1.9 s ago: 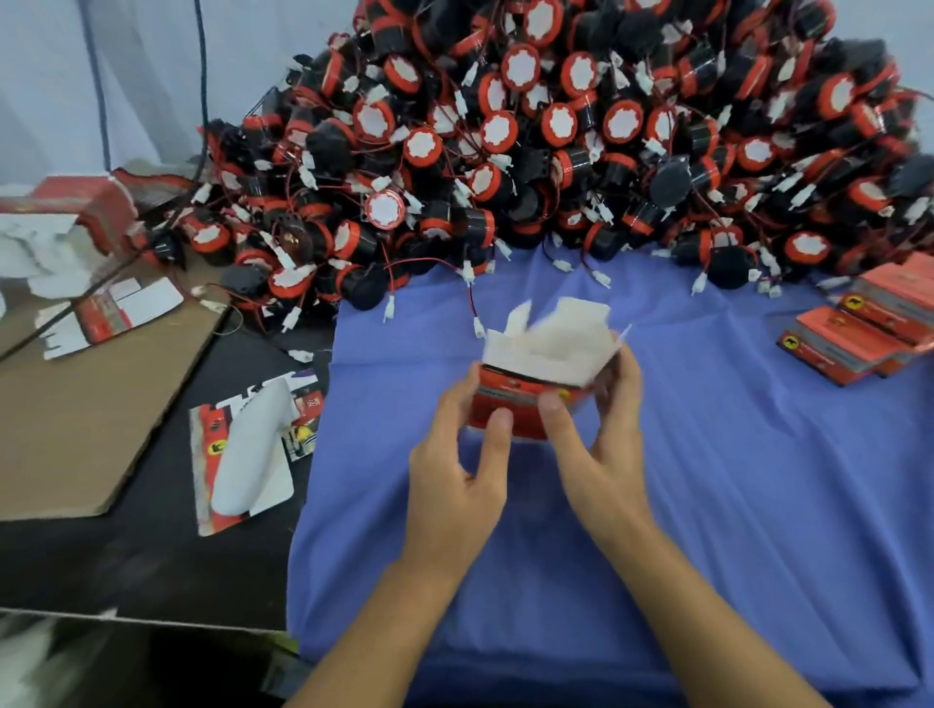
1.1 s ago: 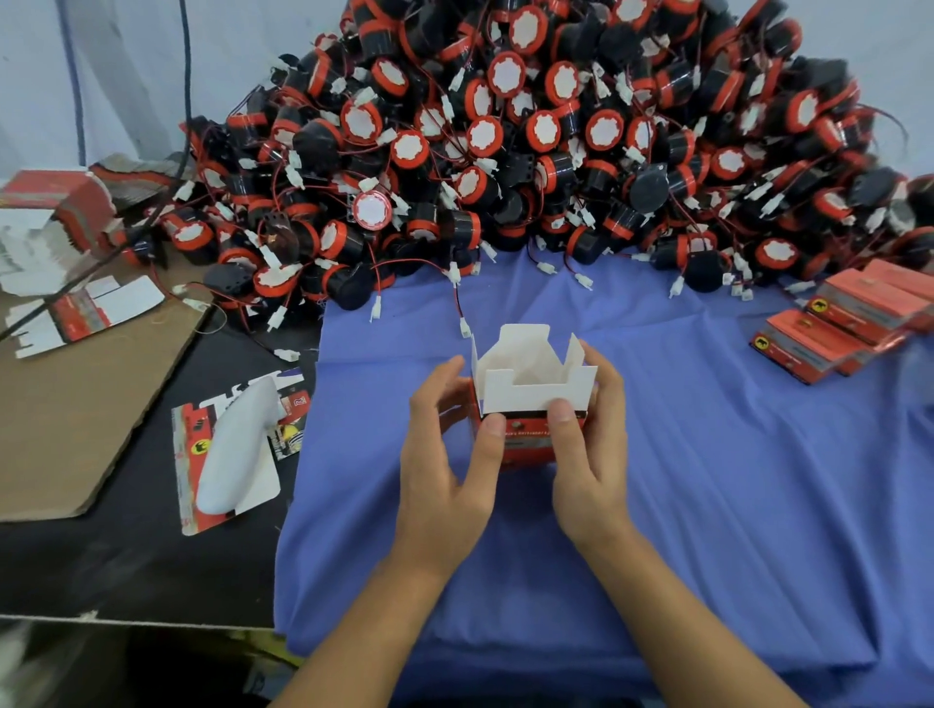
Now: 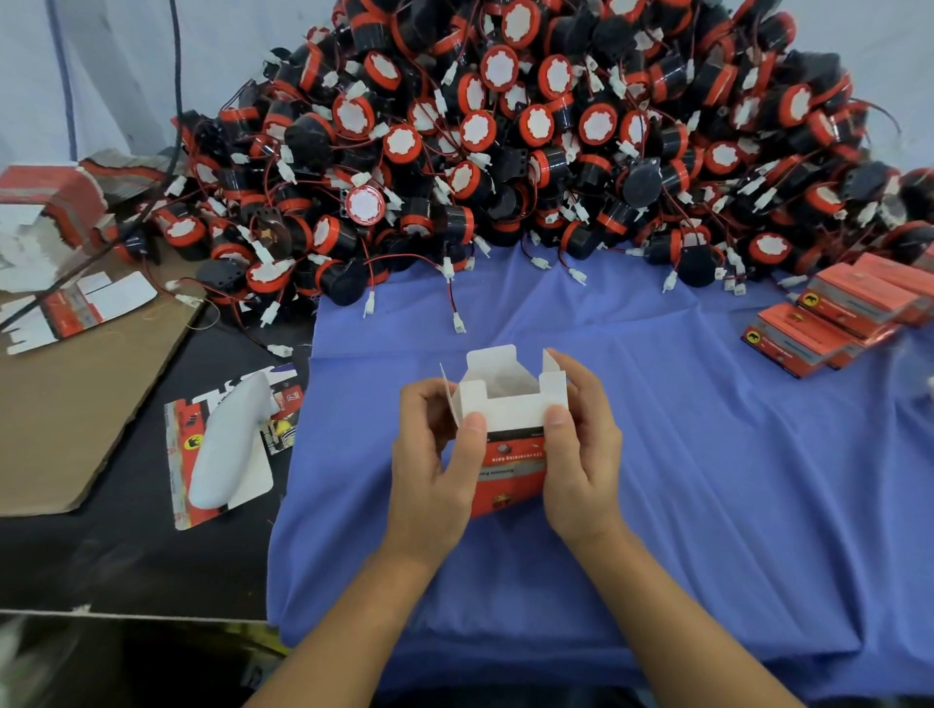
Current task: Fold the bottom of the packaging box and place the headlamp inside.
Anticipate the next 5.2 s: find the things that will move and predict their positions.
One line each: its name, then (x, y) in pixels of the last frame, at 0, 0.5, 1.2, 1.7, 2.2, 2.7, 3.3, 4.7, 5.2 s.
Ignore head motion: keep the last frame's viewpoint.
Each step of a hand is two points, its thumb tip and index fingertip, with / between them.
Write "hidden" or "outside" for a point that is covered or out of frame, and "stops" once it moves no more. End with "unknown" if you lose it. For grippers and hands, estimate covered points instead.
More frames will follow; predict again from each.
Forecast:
red cardboard packaging box: (508, 438) (517, 415) (521, 427) (536, 408) (527, 411) (523, 420) (533, 430) (578, 413) (575, 384)
left hand: (477, 407)/(464, 393) (481, 408)/(450, 351) (491, 414)/(500, 404) (519, 406)/(520, 384) (534, 430)/(512, 363) (525, 425)/(495, 389) (545, 438)/(511, 404) (579, 456)/(534, 365) (525, 362)/(551, 400)
right hand: (558, 394)/(550, 352) (562, 390)/(579, 345) (567, 397)/(558, 364) (583, 396)/(577, 365) (574, 394)/(558, 374) (580, 394)/(552, 382) (579, 405)/(557, 379) (595, 417)/(616, 388) (612, 393)/(605, 351)

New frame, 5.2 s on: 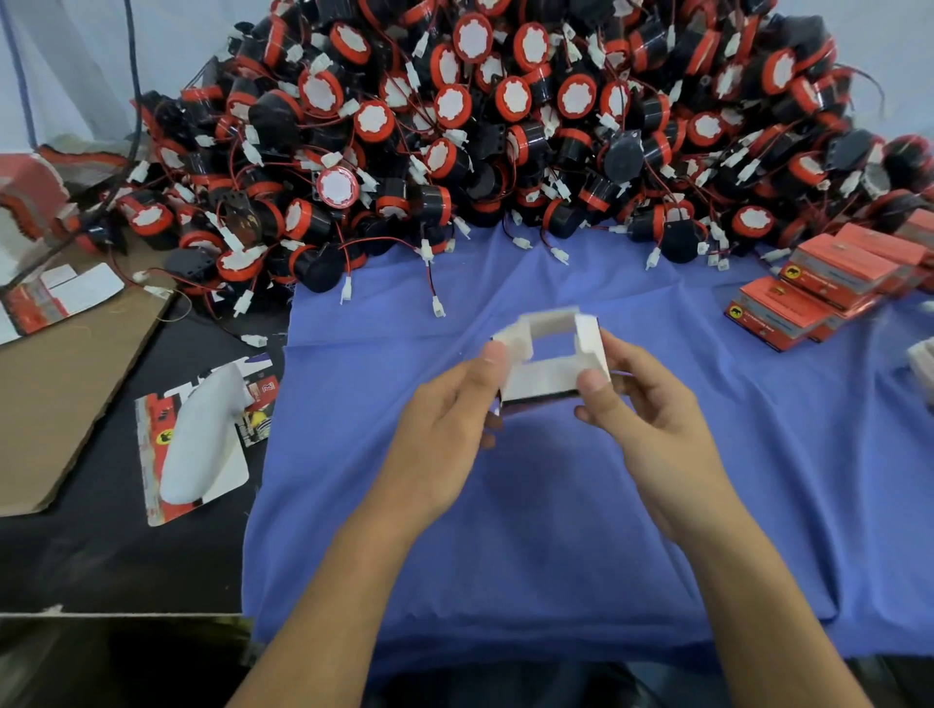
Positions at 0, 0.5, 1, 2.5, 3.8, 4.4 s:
red cardboard packaging box: (549, 365) (520, 382) (517, 404) (523, 405) (523, 452) (516, 451)
left hand: (495, 343)/(526, 381) (489, 382)/(482, 358) (481, 382)/(521, 356) (507, 403)/(518, 357) (540, 476)/(531, 350) (519, 463)/(528, 372)
right hand: (586, 373)/(581, 330) (563, 376)/(555, 327) (550, 394)/(531, 365) (536, 402)/(535, 363) (562, 378)/(521, 384) (561, 434)/(525, 388)

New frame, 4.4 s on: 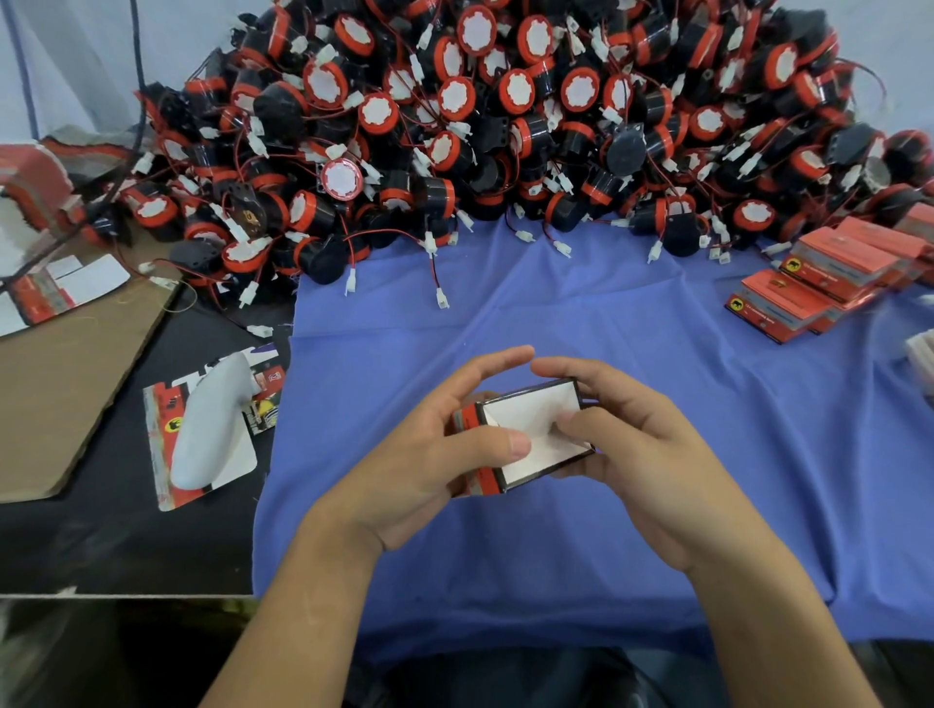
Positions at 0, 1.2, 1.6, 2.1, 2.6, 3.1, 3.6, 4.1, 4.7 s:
red cardboard packaging box: (522, 436) (521, 458) (542, 436) (520, 404) (529, 411) stops
red and black headlamp: (435, 196) (435, 196) (435, 196) (435, 196) (435, 196) (435, 196) (433, 193) (460, 192) (546, 356)
left hand: (526, 447)/(534, 360) (543, 469)/(541, 401) (527, 488)/(517, 370) (478, 448)/(472, 345) (436, 391)/(444, 328) (446, 250)/(419, 203) (464, 199)/(421, 169) (467, 167)/(426, 190) (615, 380)/(538, 341)
right hand: (566, 419)/(531, 374) (546, 446)/(527, 404) (562, 436)/(561, 409) (550, 451)/(567, 368) (603, 402)/(592, 353) (475, 256)/(472, 214) (478, 249)/(450, 195) (593, 242)/(579, 219) (624, 338)/(599, 333)

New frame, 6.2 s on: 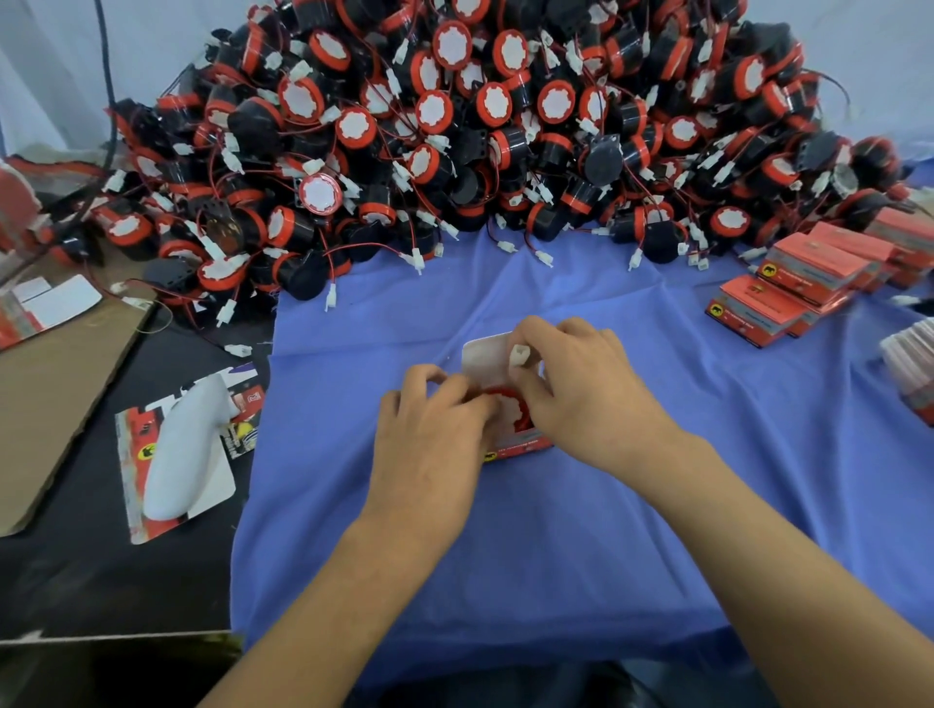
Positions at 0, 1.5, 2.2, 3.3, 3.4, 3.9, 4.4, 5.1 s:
red and black headlamp: (505, 412) (484, 415) (503, 421) (511, 417) (511, 417) hidden hidden hidden
left hand: (479, 428)/(492, 417) (479, 426)/(473, 397) (472, 395)/(471, 401) (485, 410)/(459, 338) (483, 410)/(478, 338) (470, 429)/(490, 397) (482, 435)/(503, 393) (490, 437)/(493, 415)
right hand: (522, 363)/(523, 361) (500, 406)/(475, 418) (501, 415)/(479, 405) (553, 407)/(559, 360) (551, 406)/(545, 357) (547, 420)/(528, 403) (537, 431)/(523, 392) (532, 429)/(521, 401)

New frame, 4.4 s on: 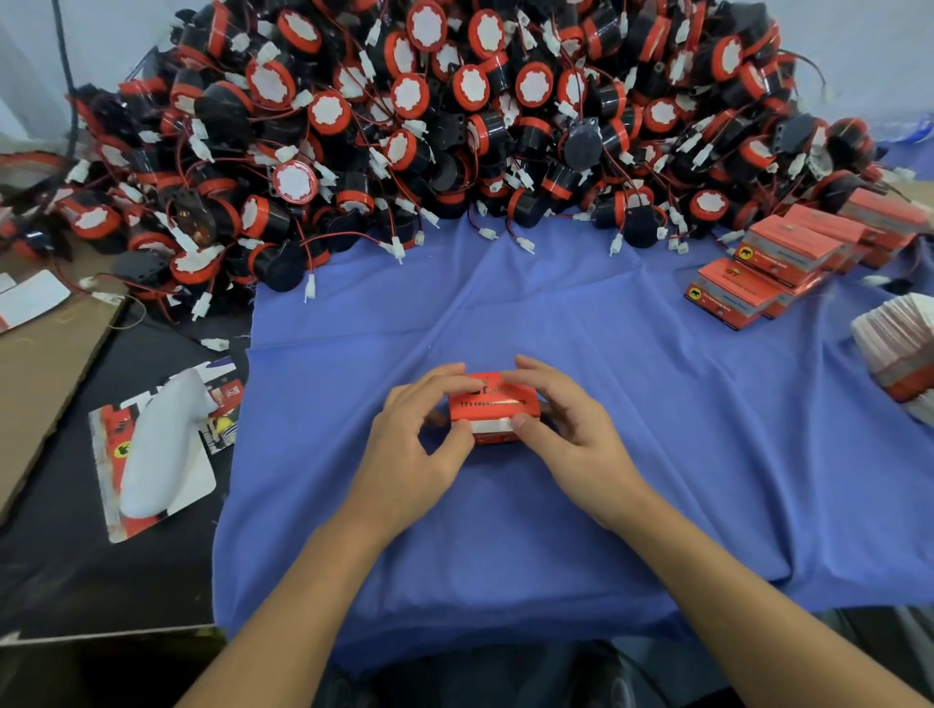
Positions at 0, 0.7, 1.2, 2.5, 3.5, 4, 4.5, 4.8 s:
red cardboard packaging box: (493, 406) (488, 406) (479, 406) (559, 346) (744, 264) stops
red cardboard packaging box: hidden hidden hidden outside outside outside outside (851, 312)
left hand: (462, 423)/(482, 381) (470, 425)/(473, 403) (472, 407)/(464, 416) (527, 397)/(540, 334) unknown
right hand: (517, 418)/(503, 379) (513, 416)/(501, 389) (508, 425)/(503, 386) (579, 384)/(603, 330) unknown

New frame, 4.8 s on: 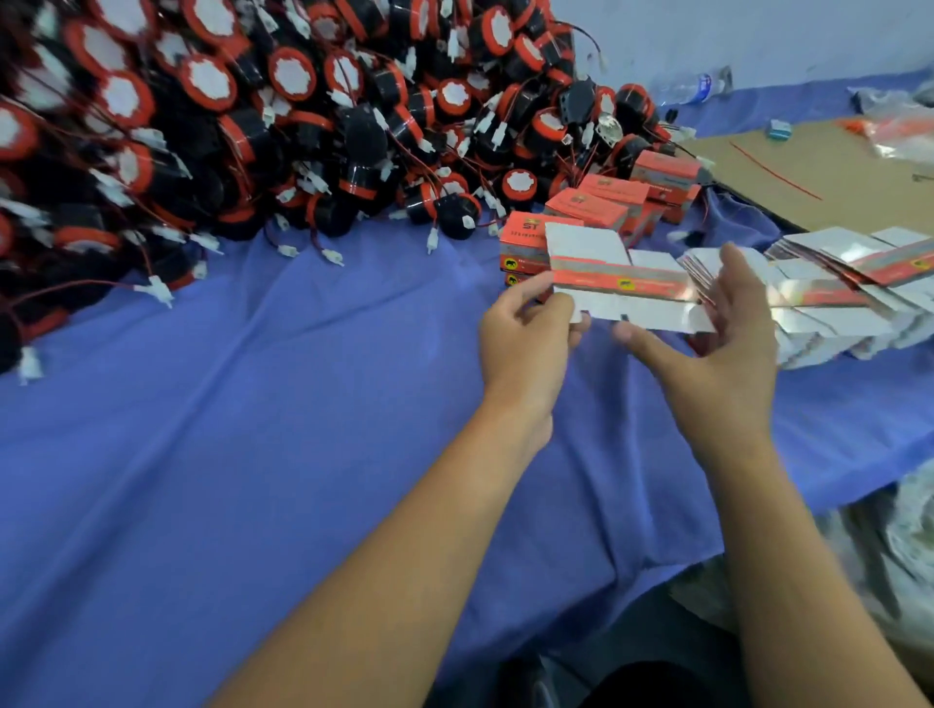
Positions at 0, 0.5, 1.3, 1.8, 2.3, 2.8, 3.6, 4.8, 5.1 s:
red cardboard packaging box: (625, 280) (275, 357) (143, 440) (138, 507) (88, 506) (108, 535) (120, 555) (99, 586) (126, 561)
left hand: (569, 312)/(567, 275) (57, 394)/(149, 360) (86, 512)/(64, 450) (64, 539)/outside (118, 529)/(25, 433) (32, 493)/outside (78, 548)/(41, 435) (50, 541)/(82, 503) (101, 549)/(78, 493)
right hand: (622, 323)/(719, 256) (342, 363)/(340, 322) (153, 484)/(182, 370) (189, 446)/(189, 410) (83, 474)/(142, 389) (97, 505)/(127, 447) (106, 528)/(97, 462) (138, 532)/(96, 510) (179, 538)/(106, 487)

